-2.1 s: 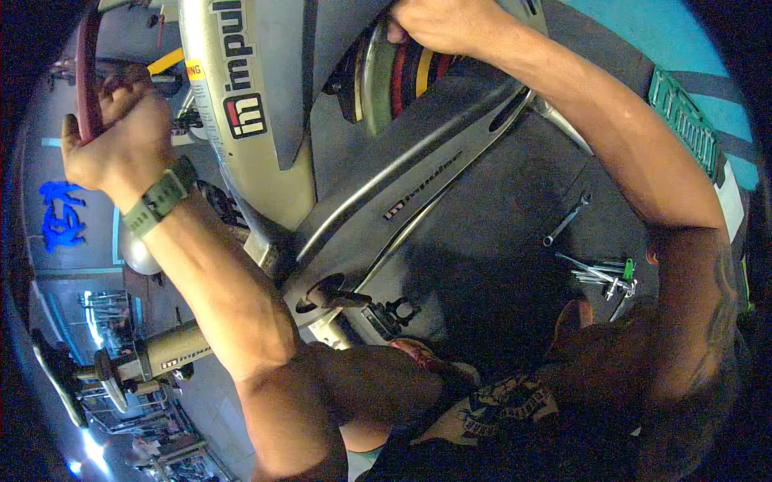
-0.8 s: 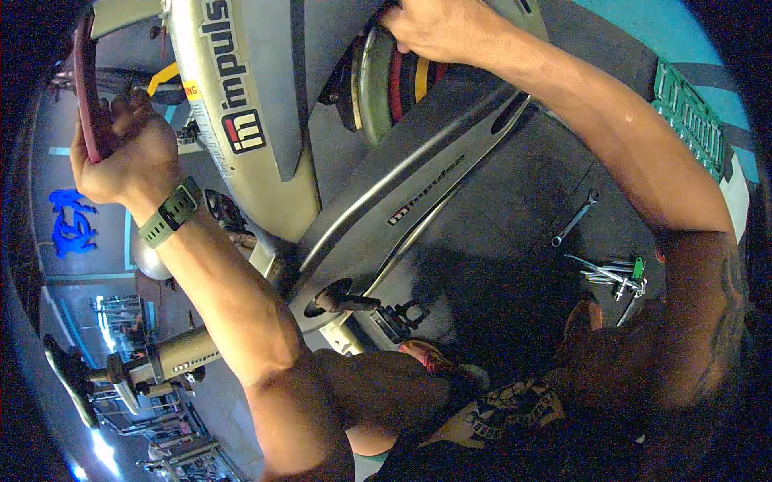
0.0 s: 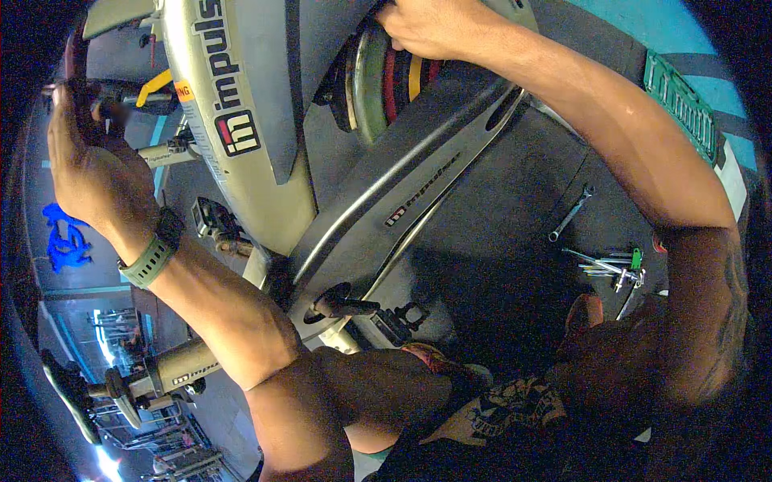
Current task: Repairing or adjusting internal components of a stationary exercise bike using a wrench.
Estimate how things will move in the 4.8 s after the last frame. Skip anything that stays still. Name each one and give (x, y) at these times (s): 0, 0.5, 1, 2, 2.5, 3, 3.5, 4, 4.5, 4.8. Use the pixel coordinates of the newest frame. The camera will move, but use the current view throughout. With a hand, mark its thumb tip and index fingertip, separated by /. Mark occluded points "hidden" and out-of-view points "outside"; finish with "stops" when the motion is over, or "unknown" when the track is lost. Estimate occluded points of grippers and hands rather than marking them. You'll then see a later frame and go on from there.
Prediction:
red brake lever: (76, 66) (84, 86) hidden hidden hidden (61, 115) (65, 119) (52, 124) (62, 119) (54, 122)
left hand: (61, 103)/(78, 79) (84, 103)/(87, 76) (84, 110)/(82, 79) (69, 119)/(82, 82) (64, 118)/(77, 79) (64, 117)/(81, 82) (48, 131)/(62, 98) (41, 161)/(54, 110) (44, 142)/(60, 103) (43, 142)/(60, 104)
right hand: (387, 12)/(399, 13) (390, 51)/(404, 32) (371, 46)/(392, 69) (372, 49)/(397, 78) (369, 46)/(394, 79) (380, 30)/(392, 41) (387, 32)/(399, 61) (383, 38)/(387, 52) (383, 41)/(381, 49) (377, 42)/(371, 48)

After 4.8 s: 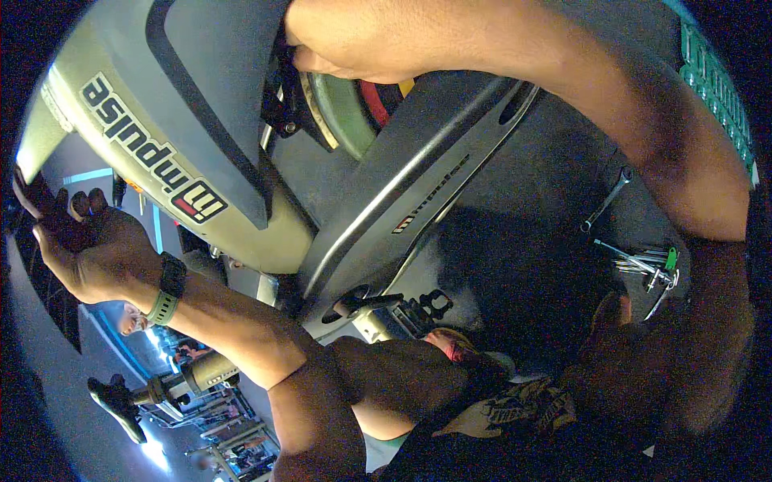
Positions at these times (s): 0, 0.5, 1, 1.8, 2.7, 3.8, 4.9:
red brake lever: (46, 211) (46, 207) (47, 209) (49, 219) (45, 211) (42, 238) (41, 184)
left hand: (42, 234)/(46, 190) (44, 234)/(47, 188) (41, 229)/(45, 184) (49, 236)/(45, 195) (48, 242)/(48, 195) (45, 262)/(37, 224) (45, 222)/(44, 183)
right hand: (333, 45)/(335, 49) (365, 52)/(363, 50) (348, 65)/(360, 61) (337, 60)/(370, 58) (357, 66)/(378, 70) (420, 127)/(364, 108) (333, 16)/(336, 54)

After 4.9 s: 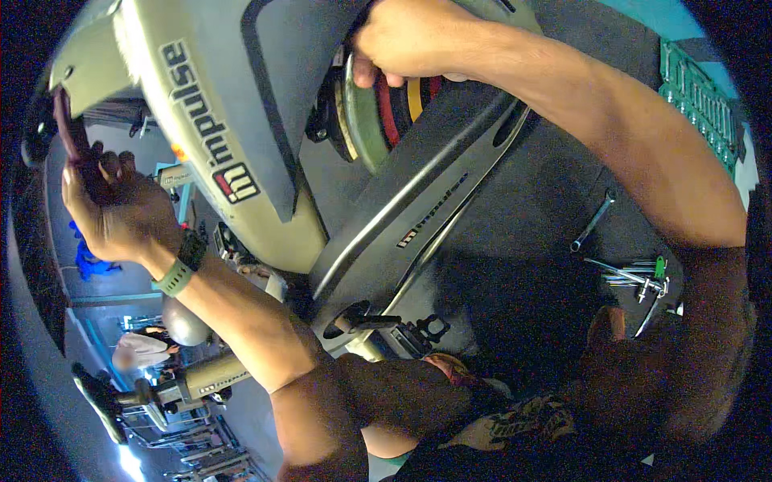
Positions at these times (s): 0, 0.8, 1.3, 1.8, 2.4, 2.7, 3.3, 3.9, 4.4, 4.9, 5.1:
steel combination wrench: (594, 221) (594, 221) (594, 221) (617, 233) (507, 186) (425, 111) (383, 112) (387, 92) (333, 113) (396, 101) (418, 68)
red brake lever: (72, 139) hidden hidden hidden (72, 161) (73, 163) (70, 158) (73, 159) (67, 165) (70, 160) (61, 177)
left hand: (70, 175)/(74, 141) (107, 140)/(108, 117) unknown
right hand: (367, 44)/(366, 76) (380, 40)/(386, 52) (632, 223)/(624, 209) (606, 232)/(598, 218) (538, 196)/(500, 187) (448, 102)/(400, 86) (390, 85)/(364, 82) (386, 44)/(366, 84) (357, 134)/(345, 83) (419, 106)/(416, 125) (431, 25)/(440, 65)

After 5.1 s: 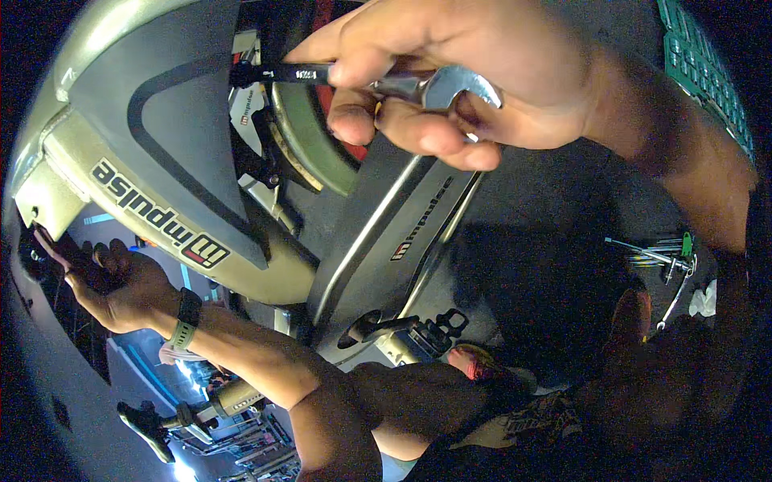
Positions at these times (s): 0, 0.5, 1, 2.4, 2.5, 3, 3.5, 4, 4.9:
steel combination wrench: (356, 78) (349, 54) (352, 85) (302, 135) (299, 141) (309, 125) (354, 97) (359, 62) (310, 132)
red brake lever: (69, 257) (84, 250) stops
black resistance knob: (33, 257) (32, 243) (35, 229) (25, 219) (30, 223) (24, 224) (23, 238) (25, 230) hidden
left hand: (75, 279)/(77, 245) (47, 252)/(37, 230) (36, 225)/(32, 202) (35, 210)/(33, 187) (37, 210)/(31, 190) (35, 216)/(27, 202) unknown
right hand: (314, 44)/(325, 106) (352, 26)/(359, 61) (343, 95)/(350, 124) (323, 196)/(287, 126) (319, 196)/(286, 123) (331, 180)/(303, 142) (403, 184)/(396, 211) (383, 98)/(373, 129) (345, 188)/(303, 120)

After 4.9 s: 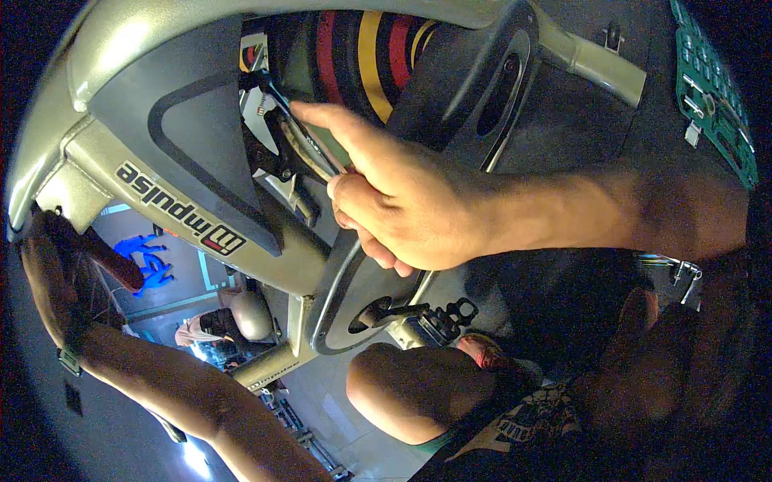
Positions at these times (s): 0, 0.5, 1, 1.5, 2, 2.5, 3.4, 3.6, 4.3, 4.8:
steel combination wrench: (309, 145) (306, 148) (310, 137) (334, 118) (364, 112) (514, 189) (614, 182) stops
red brake lever: (106, 257) (106, 257) (106, 257) (106, 257) (106, 257) (106, 257) (120, 257) (111, 238) (121, 252) (121, 258)
black resistance knob: (41, 235) (42, 240) (43, 238) (46, 240) (47, 217) (57, 228) hidden hidden hidden hidden
left hand: (38, 224)/(54, 223) (42, 227)/(57, 230) (50, 219)/(57, 215) (43, 229)/(38, 222) (49, 215)/(50, 198) (70, 246)/(62, 224) (147, 273)/(146, 237) (138, 275)/(139, 236) (118, 268)/(106, 247) (112, 266)/(96, 238)
right hand: (341, 196)/(302, 133) (328, 189)/(290, 122) (316, 168)/(289, 125) (355, 137)/(329, 132) (352, 127)/(327, 93) (541, 203)/(520, 183) (620, 179)/(612, 155) (621, 186)/(614, 156) (627, 190)/(615, 163) (622, 184)/(614, 159)

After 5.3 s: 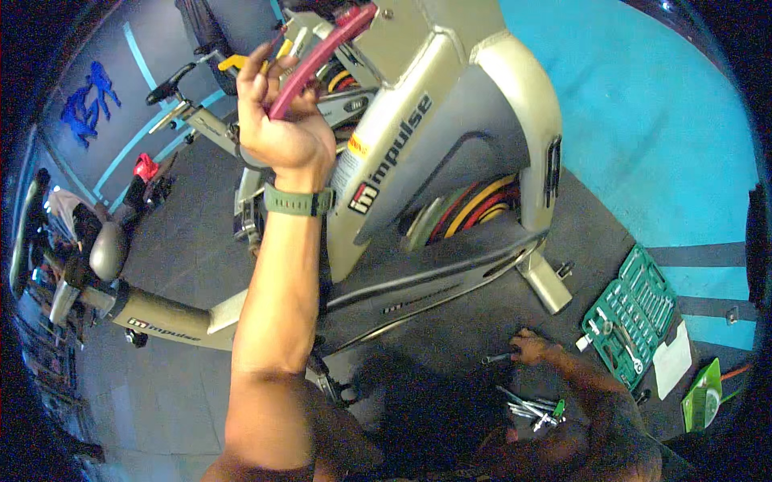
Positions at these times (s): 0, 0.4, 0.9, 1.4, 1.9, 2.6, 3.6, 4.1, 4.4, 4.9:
red brake lever: (316, 58) (314, 58) (295, 61) (288, 54) (276, 51) (275, 48) (335, 69) (350, 80) (370, 116) (359, 225)
left hand: (247, 78)/(259, 44) (249, 80)/(254, 44) (248, 78)/(260, 44) (230, 80)/(242, 43) (234, 70)/(246, 37) (233, 66)/(265, 56) (338, 89)/(330, 121) (344, 99)/(333, 128) (357, 132)/(342, 142) (349, 233)/(341, 219)
right hand: (511, 360)/(512, 344) (510, 358)/(510, 342) (513, 358)/(512, 341) (510, 359)/(510, 344) (510, 357)/(511, 343) (510, 357)/(511, 340) (513, 225)/(489, 137) unknown

